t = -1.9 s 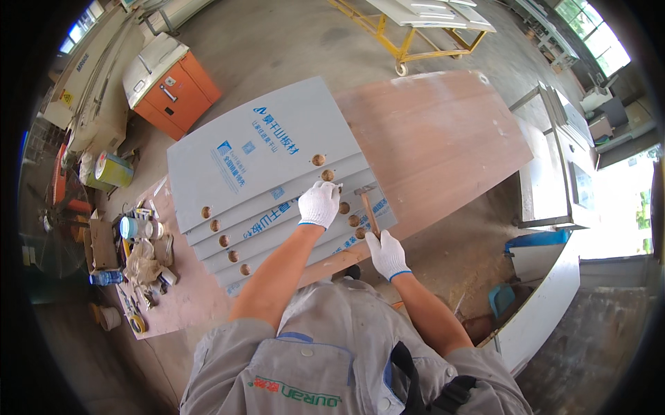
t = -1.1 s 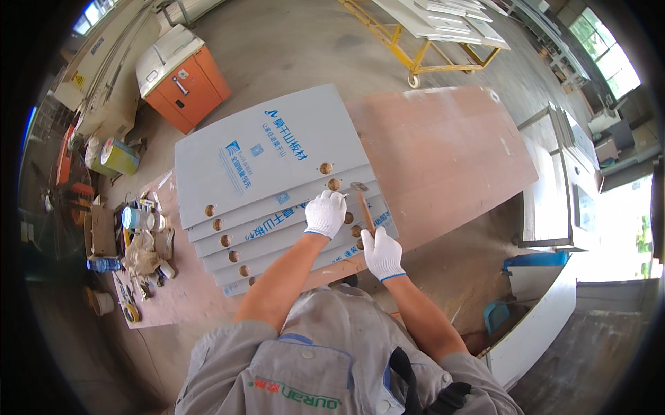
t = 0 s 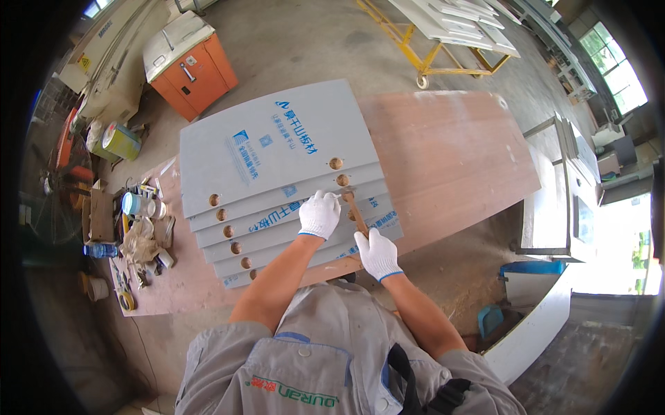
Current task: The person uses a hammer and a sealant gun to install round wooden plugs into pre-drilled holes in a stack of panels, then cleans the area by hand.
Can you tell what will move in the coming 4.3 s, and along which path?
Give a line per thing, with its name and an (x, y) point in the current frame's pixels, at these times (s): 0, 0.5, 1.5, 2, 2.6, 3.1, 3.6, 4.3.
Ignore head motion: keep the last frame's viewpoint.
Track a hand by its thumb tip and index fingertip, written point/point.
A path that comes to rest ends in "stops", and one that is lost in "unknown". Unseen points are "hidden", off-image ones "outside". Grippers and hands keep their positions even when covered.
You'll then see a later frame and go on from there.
wooden-handled hammer: (355, 213) (351, 211) (368, 204) (364, 195) (367, 189) (357, 192) (350, 196) (346, 195)
small flat metal blade: (338, 194) (326, 194) (344, 177) (346, 177) (334, 180) (333, 179) (334, 181) (322, 173)
left hand: (334, 201)/(333, 201) (324, 199)/(322, 196) (338, 178)/(337, 179) (343, 181)/(340, 181) (330, 184)/(328, 184) (328, 183)/(326, 183) (329, 185)/(327, 185) (318, 179)/(317, 176)
right hand: (357, 234)/(369, 240) (355, 234)/(368, 240) (366, 229)/(376, 236) (364, 218)/(375, 224) (364, 212)/(376, 219) (356, 217)/(368, 224) (351, 219)/(363, 225) (348, 219)/(361, 225)

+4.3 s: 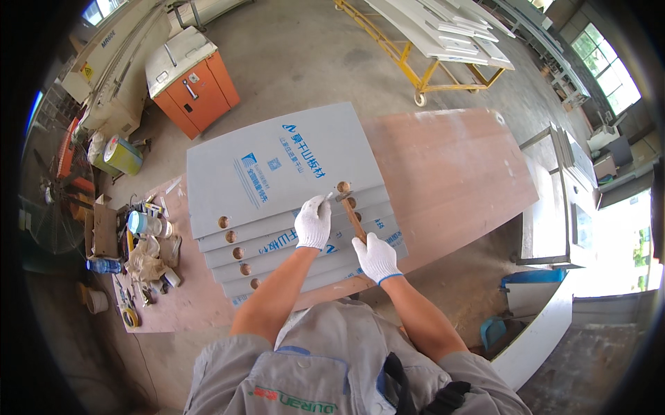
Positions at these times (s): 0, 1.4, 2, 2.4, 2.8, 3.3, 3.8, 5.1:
wooden-handled hammer: (352, 217) (364, 200) (365, 194) (364, 201) (353, 201) (352, 203) (351, 202) (206, 295)
small flat metal blade: (329, 196) (347, 184) (344, 184) (336, 188) (333, 187) (333, 186) (321, 187) (205, 308)
left hand: (326, 202)/(324, 199) (343, 185)/(339, 187) (341, 187)/(339, 187) (332, 189)/(329, 190) (328, 189)/(327, 191) (330, 189)/(328, 190) (324, 186)/(322, 186) (184, 324)/(182, 320)
right hand: (355, 240)/(368, 245) (362, 222)/(374, 230) (365, 218)/(377, 226) (365, 221)/(379, 229) (353, 223)/(366, 232) (353, 224)/(366, 232) (354, 222)/(366, 229) (220, 314)/(226, 296)

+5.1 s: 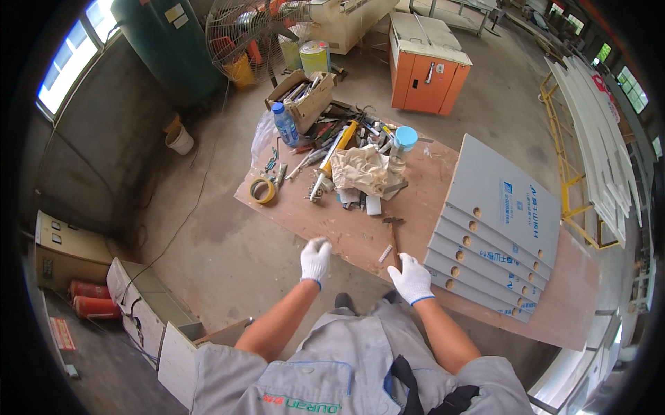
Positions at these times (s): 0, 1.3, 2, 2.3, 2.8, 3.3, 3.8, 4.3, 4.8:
yellow sealant gun: (339, 148) (378, 312) outside outside (458, 372) (467, 343) (471, 339) (477, 339) (478, 326)
left hand: (327, 245)/(323, 239) (311, 269)/(342, 253) (356, 343)/(351, 341) (337, 304)/(338, 295) (448, 363)/(469, 360) (443, 347)/(463, 349) (446, 342)/(467, 341) (452, 343)/(473, 343) (453, 330)/(475, 328)
right hand: (389, 268)/(403, 258) (329, 303)/(371, 271) outside outside outside (426, 405)/(438, 395) (432, 400)/(437, 397) (439, 400)/(446, 393) (444, 389)/(450, 388)

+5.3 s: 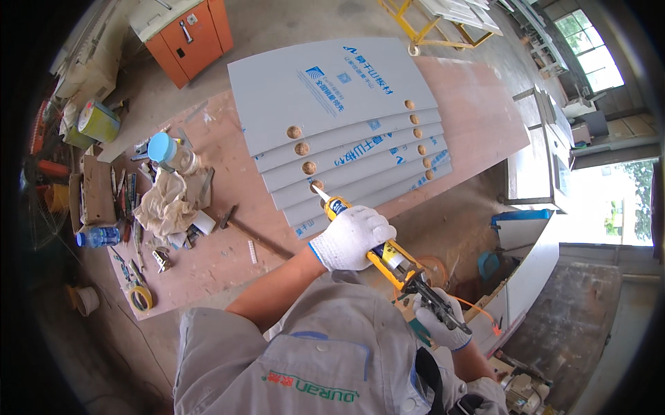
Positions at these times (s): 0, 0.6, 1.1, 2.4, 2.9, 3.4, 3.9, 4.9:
yellow sealant gun: (382, 255) (378, 242) (374, 225) (366, 200) (356, 183) (462, 228) (477, 224) (482, 204)
left hand: (372, 252)/(392, 236) (372, 246)/(388, 227) (369, 226)/(382, 210) (362, 198)/(372, 180) (353, 187)/(363, 164) (453, 226)/(470, 213) (471, 220)/(482, 210) (476, 204)/(488, 190)
right hand: (415, 313)/(418, 300) (432, 316)/(422, 285) (403, 298)/(413, 280) (422, 261)/(411, 250) (414, 264)/(401, 236) (474, 291)/(465, 277) (487, 265)/(486, 269) (500, 251)/(499, 250)

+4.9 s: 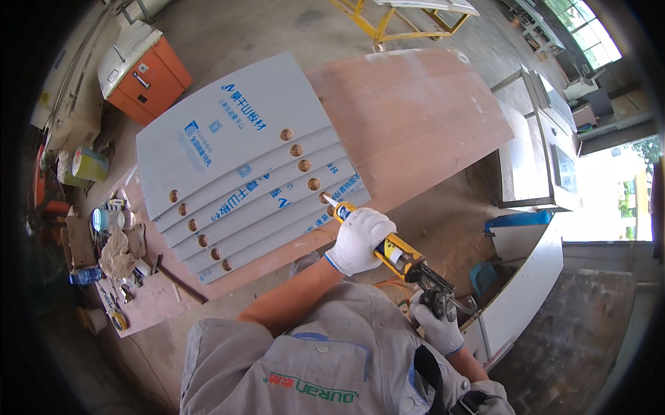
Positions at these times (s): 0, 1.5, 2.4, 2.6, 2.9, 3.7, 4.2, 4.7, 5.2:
yellow sealant gun: (389, 250) (374, 229) (363, 208) (367, 202) (374, 198) (358, 180) (347, 163) (343, 163) (284, 232)
left hand: (386, 247)/(395, 230) (377, 229)/(382, 208) (371, 208)/(371, 186) (371, 205)/(374, 183) (377, 197)/(379, 173) (369, 187)/(364, 162) (357, 165)/(352, 143) (356, 169)/(349, 143) (275, 239)/(266, 218)
right hand: (415, 313)/(414, 310) (437, 286)/(411, 280) (416, 271)/(405, 267) (433, 258)/(404, 258) (420, 277)/(411, 269) (432, 237)/(402, 238) (397, 242)/(395, 226) (432, 215)/(394, 216) (391, 185)/(361, 190)

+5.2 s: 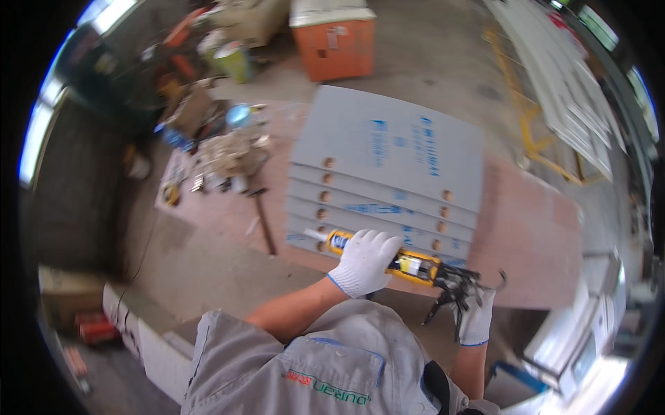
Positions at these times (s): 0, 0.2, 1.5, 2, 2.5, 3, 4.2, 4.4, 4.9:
yellow sealant gun: (403, 264) (271, 259) (193, 180) stops
left hand: (386, 262)/(396, 244) (269, 271)/(263, 255) (151, 227)/(153, 224) (190, 175)/(193, 174) (226, 181)/(229, 177) (233, 182)/(235, 178) (230, 187)/(231, 183) (229, 186)/(230, 182) (170, 155)/(176, 154)
right hand: (487, 282)/(463, 270) (388, 283)/(383, 274) (189, 257)/(200, 253) (201, 241)/(214, 249) (199, 234)/(211, 243) (208, 232)/(220, 243) (207, 236)/(220, 247) (206, 236)/(218, 248) (201, 242)/(214, 253)

